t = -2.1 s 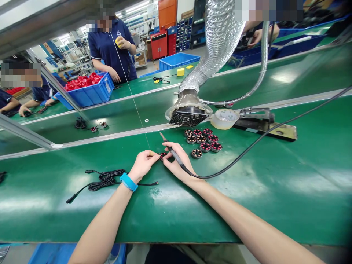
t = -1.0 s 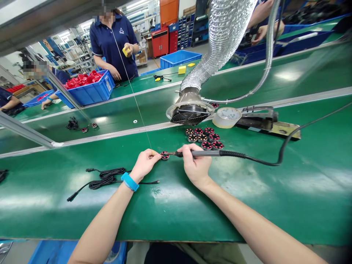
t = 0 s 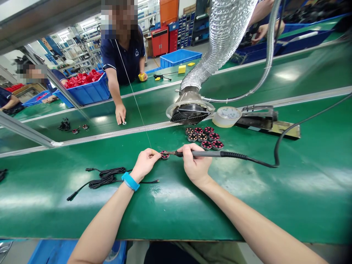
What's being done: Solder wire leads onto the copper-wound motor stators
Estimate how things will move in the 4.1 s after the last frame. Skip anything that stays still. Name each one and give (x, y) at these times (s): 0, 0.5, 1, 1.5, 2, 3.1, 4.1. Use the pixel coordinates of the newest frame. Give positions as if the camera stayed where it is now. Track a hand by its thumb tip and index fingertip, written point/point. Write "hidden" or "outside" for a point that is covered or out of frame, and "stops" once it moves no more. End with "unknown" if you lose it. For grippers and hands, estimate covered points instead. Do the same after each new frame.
soldering iron: (199, 154) (197, 154) (199, 153) (191, 152) (171, 155) stops
right hand: (185, 145)/(178, 153) (181, 146)/(176, 154) (184, 145)/(178, 153) (177, 144)/(172, 148) (165, 158)/(159, 142) stops

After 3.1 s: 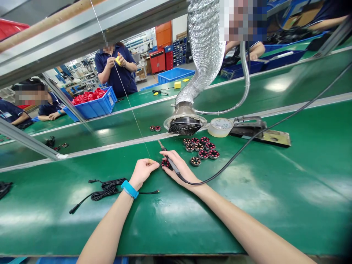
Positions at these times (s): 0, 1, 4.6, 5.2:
copper-wound motor stator: (152, 128) (152, 128) (123, 139) (163, 149)
copper-wound motor stator: (158, 129) (158, 129) (125, 136) (161, 144)
bundled black cable: (113, 184) (113, 183) (107, 192) (107, 192)
left hand: (161, 165)/(158, 166) (162, 164)/(160, 166) (135, 141)/(131, 134) (160, 146)/(157, 145)
right hand: (166, 166)/(159, 154) (166, 167)/(160, 154) (172, 156)/(168, 148) (170, 158)/(166, 147)

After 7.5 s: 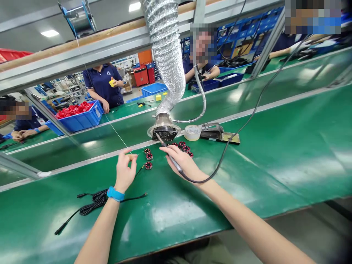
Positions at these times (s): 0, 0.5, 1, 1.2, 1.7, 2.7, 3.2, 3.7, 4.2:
soldering iron: (173, 160) (183, 166) (168, 164) (172, 162) (178, 160) (162, 170) stops
copper-wound motor stator: (149, 166) (149, 166) (143, 162) (141, 160) (135, 156) stops
copper-wound motor stator: (149, 156) (149, 156) (149, 156) (149, 156) (156, 157) (154, 170) stops
left hand: (135, 159)/(136, 162) (149, 170)/(150, 166) (137, 157)/(137, 155) (145, 152)/(145, 152) (158, 151)/(157, 151) (150, 166)/(151, 168) (147, 171)/(148, 172) (150, 166)/(149, 169) (153, 173)/(152, 175)
right hand: (170, 157)/(161, 149) (185, 167)/(172, 158) (166, 162)/(157, 154) (169, 160)/(162, 152) (175, 157)/(167, 149) (158, 172)/(151, 161) stops

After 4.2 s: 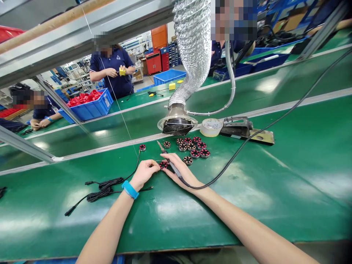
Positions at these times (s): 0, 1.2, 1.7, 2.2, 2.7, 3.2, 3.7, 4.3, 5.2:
soldering iron: (173, 166) (173, 165) (175, 167) (171, 161) (169, 160) (169, 160) (169, 163) (170, 164) (183, 160)
bundled black cable: (100, 194) (100, 194) (99, 196) (106, 195) (108, 195) stops
left hand: (161, 168)/(160, 169) (152, 159)/(153, 168) (153, 183)/(149, 183) (155, 168)/(153, 169) (158, 170)/(156, 168) (157, 168)/(156, 168) (156, 167)/(154, 168) (158, 171)/(156, 174) (155, 165)/(155, 167)
right hand: (165, 168)/(160, 156) (166, 168)/(161, 156) (166, 169)/(163, 157) (159, 166)/(157, 152) (155, 164)/(157, 152) (156, 165)/(157, 154) (156, 167)/(157, 155) (160, 167)/(156, 158) (170, 155)/(167, 159)

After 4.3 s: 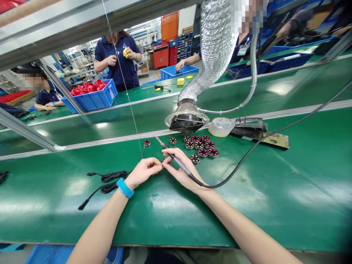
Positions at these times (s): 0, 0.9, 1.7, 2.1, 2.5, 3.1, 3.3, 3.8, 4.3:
soldering iron: (177, 161) (192, 157) (192, 160) (194, 159) (191, 158) (171, 161) stops
left hand: (164, 166)/(161, 169) (160, 160)/(159, 163) stops
right hand: (166, 163)/(163, 153) (178, 151)/(174, 155) (178, 154)/(174, 159) (179, 153)/(175, 158) (176, 151)/(172, 156) (164, 159)/(157, 151) stops

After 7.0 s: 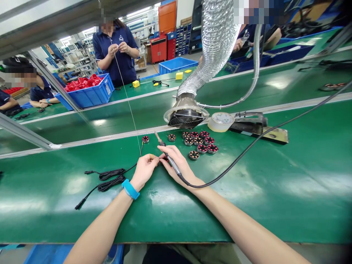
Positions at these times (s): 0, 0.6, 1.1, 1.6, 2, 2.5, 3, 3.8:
soldering iron: (171, 161) (173, 160) (171, 161) (173, 162) (173, 162) (180, 159) (198, 163) (197, 160)
right hand: (164, 158)/(157, 147) (166, 159)/(160, 149) (165, 160)/(158, 152) (166, 162)/(158, 152) (167, 161)/(160, 151) (169, 155)/(166, 146) (181, 154)/(176, 162) (181, 152)/(176, 161)

